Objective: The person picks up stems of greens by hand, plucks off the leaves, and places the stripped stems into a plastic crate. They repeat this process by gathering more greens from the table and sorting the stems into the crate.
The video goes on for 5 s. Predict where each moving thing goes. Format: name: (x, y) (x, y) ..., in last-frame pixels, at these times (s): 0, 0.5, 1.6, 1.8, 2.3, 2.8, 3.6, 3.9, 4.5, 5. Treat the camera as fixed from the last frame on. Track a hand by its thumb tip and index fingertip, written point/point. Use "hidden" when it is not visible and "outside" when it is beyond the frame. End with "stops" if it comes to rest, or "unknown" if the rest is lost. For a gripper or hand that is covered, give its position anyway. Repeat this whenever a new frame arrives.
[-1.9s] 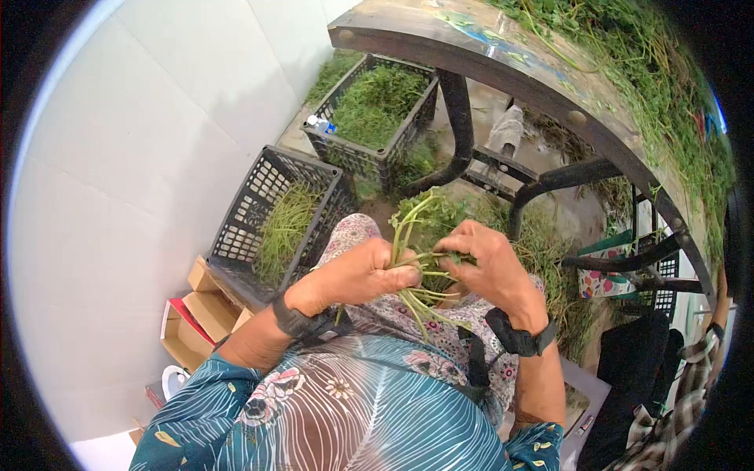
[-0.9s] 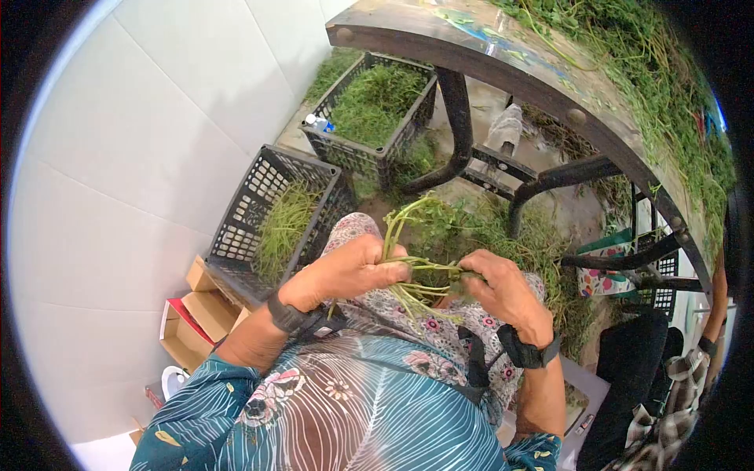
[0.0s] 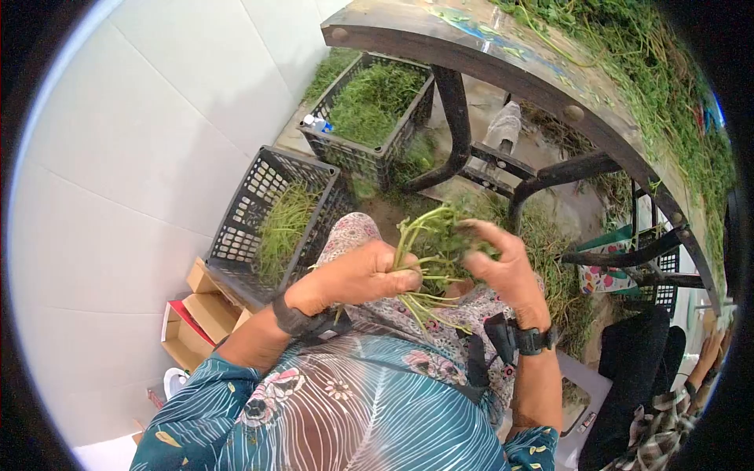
bunch of green stems: (411, 267) (410, 267) (396, 243) (402, 252) (409, 258) (415, 273) (417, 278) (412, 271) (417, 272) (415, 276)
handful of plucked green leaves: (479, 250) hidden (540, 252) (538, 251) (476, 243) (459, 254) hidden hidden (471, 273) (496, 258)
left hand: (418, 279)/(398, 286) (417, 276)/(399, 285) (405, 251)/(388, 267) (412, 259)/(393, 270) (417, 273)/(407, 275) (423, 301)/(418, 297) (424, 300)/(411, 303) (423, 285)/(404, 294) (423, 298)/(416, 295) (419, 300)/(416, 295)
right hand: (468, 253)/(465, 234) (436, 278)/(430, 261) (549, 226)/(543, 221) (544, 220)/(537, 216) (454, 237)/(451, 226) (439, 253)/(423, 226) (438, 258)/(433, 251) (468, 237)/(464, 241) (451, 235)/(432, 225) (445, 266)/(433, 257)

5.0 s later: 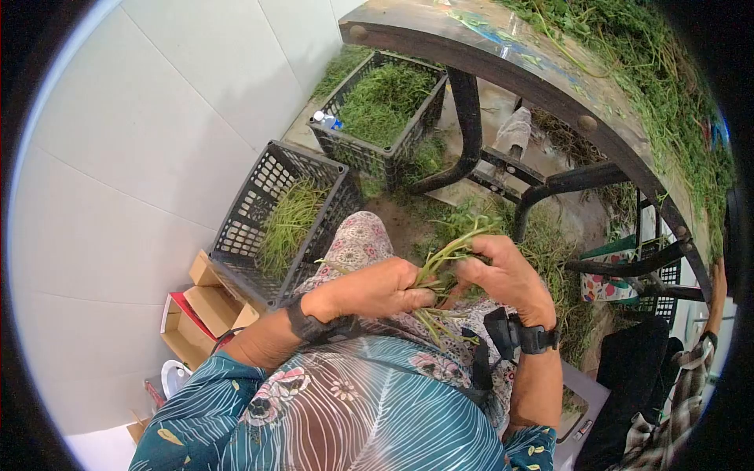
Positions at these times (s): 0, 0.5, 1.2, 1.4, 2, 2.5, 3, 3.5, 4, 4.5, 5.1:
handful of plucked green leaves: (506, 263) (522, 252) (570, 251) (578, 253) (558, 254) (526, 270) (513, 275) (502, 270) (490, 265) (481, 279) (482, 273)
left hand: (429, 302)/(425, 297) (433, 290)/(425, 294) (433, 286)/(420, 290) (433, 287)/(420, 291) (433, 287)/(422, 290) (434, 290)/(424, 292) (436, 288)/(427, 291) (438, 286)/(421, 292) (435, 297)/(427, 296) (431, 304)/(426, 299) (437, 301)/(426, 300)
right hand: (457, 269)/(445, 260) (528, 227)/(519, 215) (579, 229)/(572, 220) (586, 234)/(581, 226) (569, 227)/(564, 225) (528, 226)/(518, 225) (504, 228)/(495, 231) (459, 266)/(453, 248) (484, 263)/(475, 242) (465, 264)/(455, 248) (475, 241)/(474, 234)

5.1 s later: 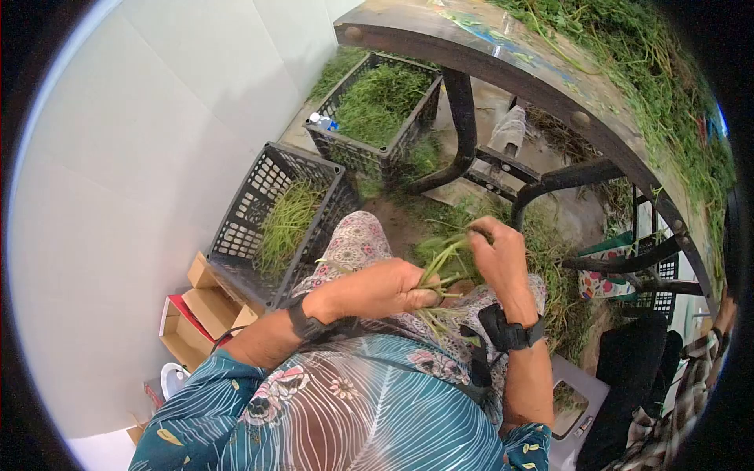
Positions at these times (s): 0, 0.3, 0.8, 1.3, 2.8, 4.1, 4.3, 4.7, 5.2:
bunch of green stems: (429, 280) (427, 285) (427, 282) (424, 278) (430, 284) (422, 270) (409, 226) (394, 214) (414, 243)
handful of plucked green leaves: (478, 268) (479, 265) (480, 261) hidden hidden (564, 252) (548, 265) (513, 279) (519, 284)
left hand: (434, 296)/(423, 296) (431, 302)/(422, 300) (432, 301)/(422, 300) (422, 291)/(419, 290) (433, 301)/(428, 303) (428, 279)/(423, 287) (413, 220)/(413, 240) (402, 218)/(412, 227) (418, 261)/(422, 253)
right hand: (471, 237)/(469, 230) (465, 256)/(453, 244) (472, 248)/(465, 238) (500, 266)/(493, 256) (480, 253)/(469, 231) (572, 229)/(565, 225) (562, 232)/(550, 230) (519, 239)/(507, 250) (514, 237)/(497, 217)

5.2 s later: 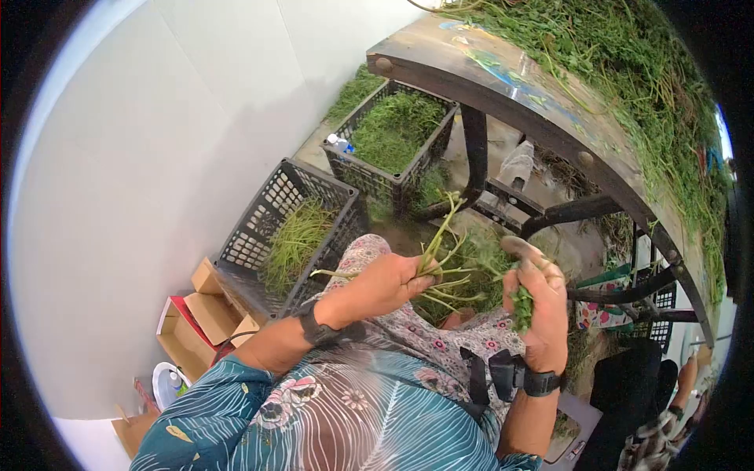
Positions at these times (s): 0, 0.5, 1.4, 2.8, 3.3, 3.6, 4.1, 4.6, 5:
bunch of green stems: (429, 266) (440, 284) (430, 267) (427, 254) (411, 232) (372, 202) (400, 228) (399, 227) (396, 223)
handful of plucked green leaves: (522, 306) (473, 299) (519, 288) (474, 306) (481, 299) (486, 295) (440, 302) (460, 297) (516, 289)
left hand: (432, 283)/(435, 276) (440, 305)/(440, 292) (438, 275)/(439, 279) (435, 251)/(437, 261) (425, 228)/(432, 238) (376, 171)/(390, 183) (399, 194)/(416, 206) (400, 200)/(418, 209) (406, 201)/(419, 217)
right hand: (520, 265)/(505, 247) (464, 270)/(456, 261) (524, 250)/(518, 251) (469, 283)/(458, 269) (434, 308)/(425, 292) (479, 267)/(472, 265) (437, 272)/(432, 261) (461, 263)/(457, 260) (528, 254)/(520, 255)

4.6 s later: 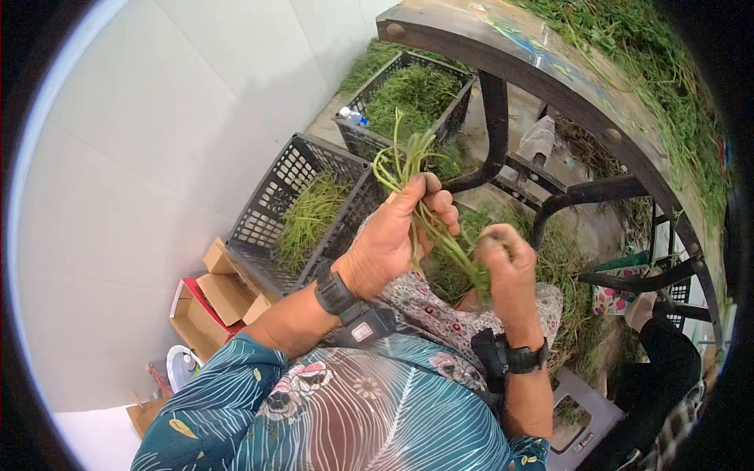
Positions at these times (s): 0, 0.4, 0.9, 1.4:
bunch of green stems: (416, 203) (413, 198) (336, 167) (343, 189)
handful of plucked green leaves: (482, 280) (540, 273) (555, 270) (541, 273)
left hand: (417, 172)/(437, 183) (424, 173)/(439, 191) (353, 144)/(364, 154) (360, 191)/(368, 199)
right hand: (484, 243)/(479, 239) (554, 235)/(545, 236) (567, 243)/(562, 244) (551, 243)/(545, 242)

